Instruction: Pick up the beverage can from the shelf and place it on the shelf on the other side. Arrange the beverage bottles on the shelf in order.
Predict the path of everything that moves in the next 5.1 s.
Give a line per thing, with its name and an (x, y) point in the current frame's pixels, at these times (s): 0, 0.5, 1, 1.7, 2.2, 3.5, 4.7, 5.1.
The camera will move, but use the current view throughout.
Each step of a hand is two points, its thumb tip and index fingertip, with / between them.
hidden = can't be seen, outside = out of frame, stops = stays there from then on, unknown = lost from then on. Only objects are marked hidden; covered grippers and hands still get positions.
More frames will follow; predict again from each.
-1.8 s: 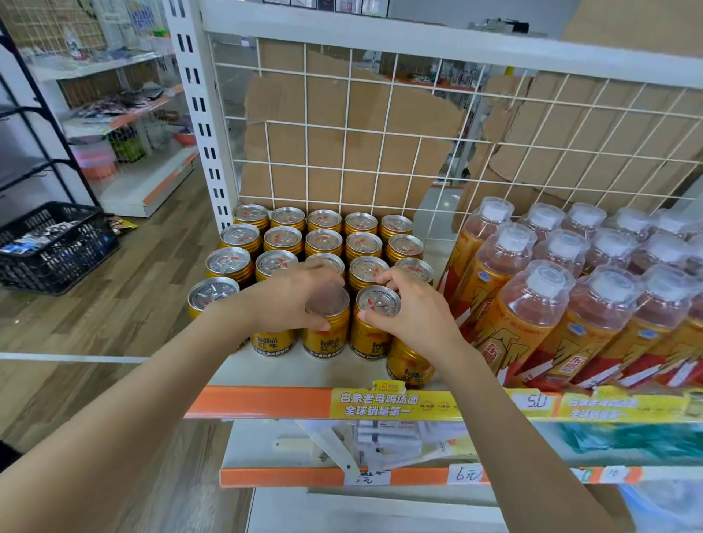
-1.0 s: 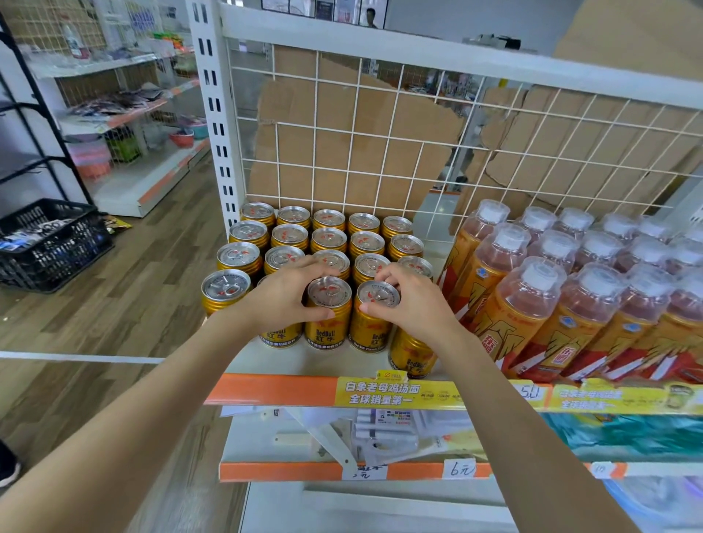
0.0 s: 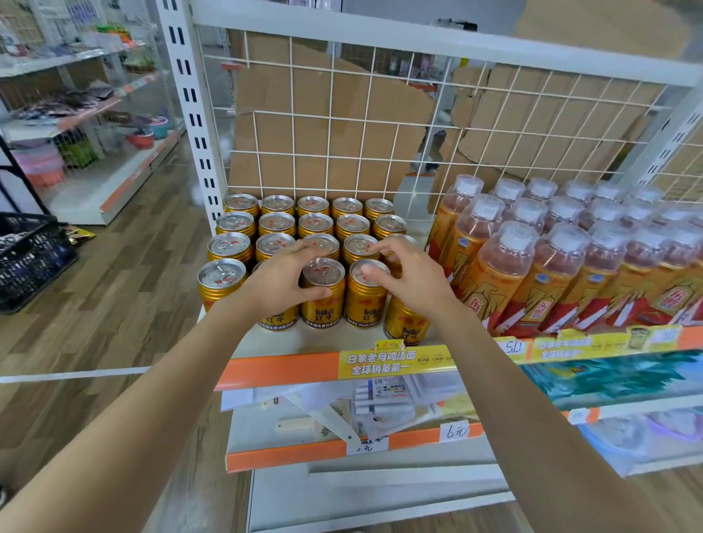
gold beverage can: (406, 319) (415, 307) (408, 292) (407, 290) (406, 289) (402, 282) stops
left hand: (330, 291)/(330, 246) (378, 296)/(382, 256) (371, 295)/(379, 262) (368, 293)/(384, 267) (370, 293)/(384, 267) (478, 371)/(425, 325) (480, 172)/(457, 156) (480, 201)/(470, 174)
right hand: (363, 265)/(371, 247) (403, 307)/(418, 250) (392, 302)/(421, 253) (387, 317)/(418, 264) (396, 314)/(419, 267) (696, 408)/(696, 358) (582, 174)/(577, 148) (504, 197)/(483, 174)

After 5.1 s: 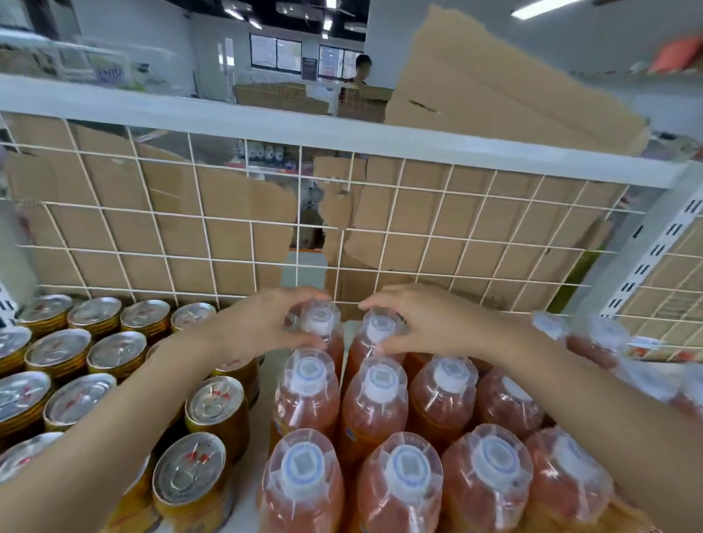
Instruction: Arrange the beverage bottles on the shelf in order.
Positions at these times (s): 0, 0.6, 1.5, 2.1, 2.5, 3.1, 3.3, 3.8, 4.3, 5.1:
orange drink bottle: (320, 333) (323, 327) (332, 322) (327, 320) (328, 320) (347, 319) stops
orange drink bottle: (373, 339) (371, 326) (377, 319) (371, 318) (373, 318) (445, 302) stops
orange drink bottle: (433, 338) (433, 338) (433, 338) (433, 338) (433, 338) (433, 338) (433, 338) (433, 338) (448, 340) (432, 332)
orange drink bottle: (489, 341) (489, 341) (489, 341) (489, 341) (489, 341) (489, 341) (489, 341) (489, 341) (504, 341) (472, 328)
left hand: (330, 345)/(337, 296) (334, 301)/(336, 274) (343, 290)/(347, 261) (332, 284)/(347, 257) (333, 288)/(343, 256) (385, 307)/(390, 271) (402, 313)/(398, 275) (520, 315)/(450, 271) (457, 336)/(451, 300) (452, 309)/(453, 284)
right hand: (367, 342)/(351, 299) (367, 302)/(355, 271) (372, 294)/(366, 264) (369, 290)/(358, 262) (373, 289)/(361, 253) (560, 346)/(563, 308) (604, 368)/(596, 324) (627, 327)/(611, 282) (505, 334)/(475, 301) (469, 311)/(457, 281)

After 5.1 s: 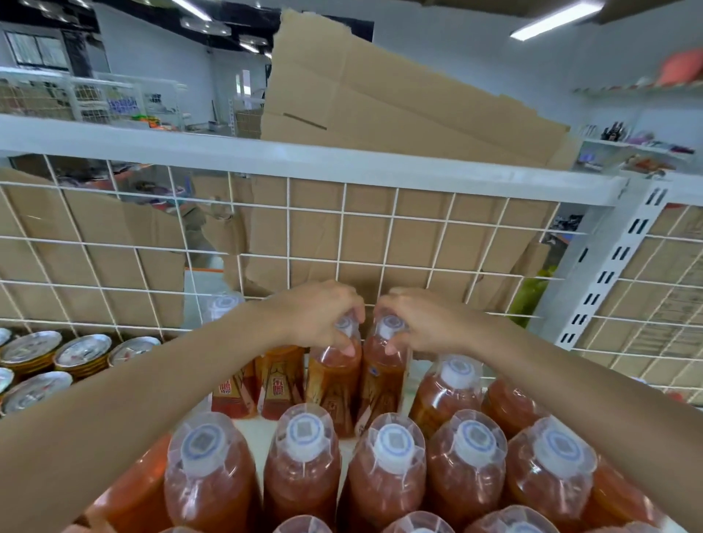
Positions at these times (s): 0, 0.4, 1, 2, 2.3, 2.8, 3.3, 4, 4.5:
orange drink bottle: (383, 368) (378, 362) (378, 363) (380, 347) stops
orange drink bottle: (448, 392) (448, 392) (448, 392) (444, 391) (443, 381) (426, 365) (425, 365) (430, 342) (430, 342)
left hand: (359, 347)/(367, 316) (352, 331)/(361, 302) (350, 329)/(360, 303) (388, 340)/(403, 293) (391, 340)/(399, 290) (389, 341)/(397, 290) (389, 342)/(395, 291) (377, 352)/(355, 293) (257, 503)/(253, 388)
right hand: (379, 349)/(374, 312) (375, 336)/(367, 303) (370, 336)/(367, 303) (435, 392)/(419, 349) (436, 362)/(420, 327) (432, 336)/(406, 311) (434, 334)/(405, 312) (495, 329)/(490, 262) (568, 532)/(541, 408)

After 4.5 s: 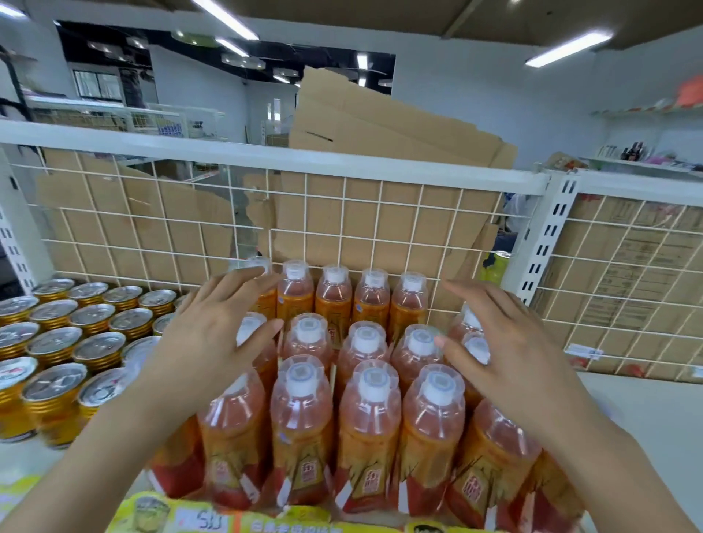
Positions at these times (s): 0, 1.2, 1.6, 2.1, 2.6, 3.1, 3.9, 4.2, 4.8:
orange drink bottle: hidden (199, 332) (218, 334) (236, 323) (235, 324) (241, 311) stops
orange drink bottle: hidden (244, 342) (262, 336) (272, 324) (265, 324) (280, 321) stops
orange drink bottle: (255, 346) (255, 346) (255, 346) (255, 346) (255, 346) (255, 346) (255, 346) (255, 346) (313, 340)
orange drink bottle: (306, 342) (306, 342) (306, 342) (306, 342) (306, 342) (306, 342) (306, 342) (306, 342) (355, 339)
left hand: (281, 320)/(280, 279) (205, 333)/(223, 306) (237, 304)/(244, 288) (253, 289)/(258, 272) (256, 293)/(259, 269) (236, 287)/(245, 254) (309, 319)/(313, 289) (331, 338)/(336, 308) (334, 331)/(341, 306)
right hand: (438, 334)/(439, 286) (237, 346)/(240, 305) (269, 314)/(266, 285) (277, 303)/(274, 274) (277, 300)/(272, 271) (293, 281)/(305, 243) (395, 330)/(400, 298) (370, 327)/(358, 290) (358, 329)/(350, 299)

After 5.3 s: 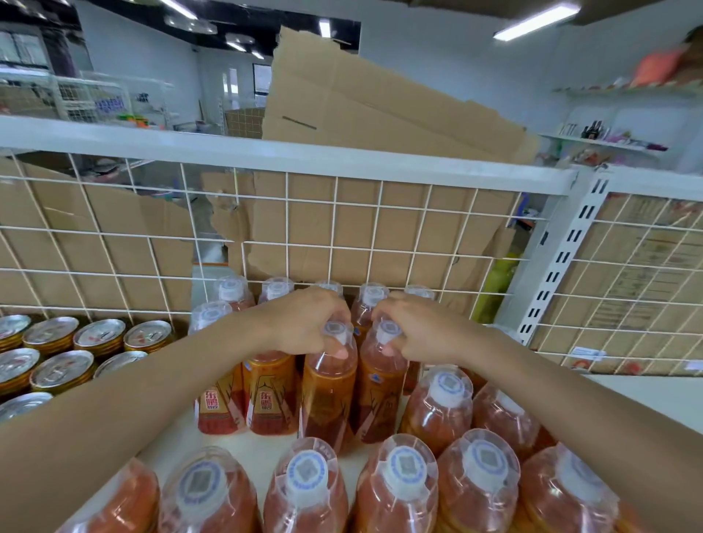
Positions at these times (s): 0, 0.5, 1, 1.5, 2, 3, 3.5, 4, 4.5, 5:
orange drink bottle: (380, 381) (379, 372) (377, 372) (374, 372) (370, 372) (388, 378) stops
orange drink bottle: (437, 409) (437, 409) (437, 409) (437, 409) (437, 409) (437, 409) (437, 409) (446, 404) (441, 386) (430, 377)
left hand: (353, 347)/(356, 315) (336, 339)/(356, 315) (338, 339)/(347, 310) (338, 352)/(353, 310) (333, 350)/(349, 308) (376, 343)/(388, 283) (472, 396)/(455, 333) (449, 398)/(458, 361) (446, 362)/(454, 332) (435, 337)/(449, 313)
right hand: (385, 344)/(371, 316) (372, 335)/(371, 305) (368, 334)/(370, 304) (362, 329)/(362, 301) (358, 331)/(360, 305) (429, 335)/(434, 281) (530, 368)/(513, 312) (508, 374)/(488, 318) (531, 391)/(474, 348) (500, 387)/(471, 351)

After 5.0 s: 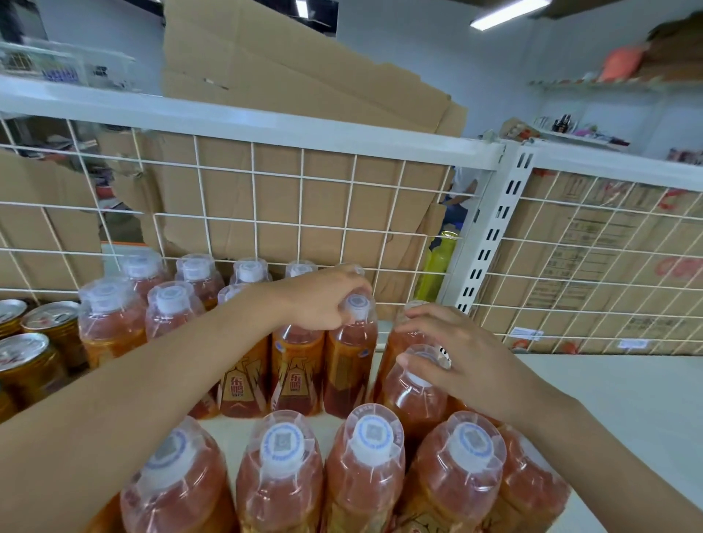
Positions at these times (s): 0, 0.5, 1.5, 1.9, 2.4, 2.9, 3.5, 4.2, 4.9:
orange drink bottle: (349, 355) (349, 356) (347, 355) (347, 337) stops
orange drink bottle: outside outside outside outside outside outside outside (7, 475) (81, 406)
orange drink bottle: (89, 505) (89, 505) (89, 505) (89, 505) (89, 505) (89, 505) (89, 505) (124, 473) (165, 402)
left hand: (358, 314)/(376, 291) (354, 312)/(381, 296) (363, 323)/(374, 289) (345, 296)/(352, 257) (215, 483)/(225, 367) outside outside outside/(24, 356) (100, 347)/(83, 304)
right hand: (398, 360)/(387, 327) (399, 356)/(387, 327) (397, 356)/(387, 325) (417, 362)/(397, 317) (516, 504)/(479, 399) outside outside/(53, 464) (42, 447)/(70, 374) (114, 365)/(131, 317)

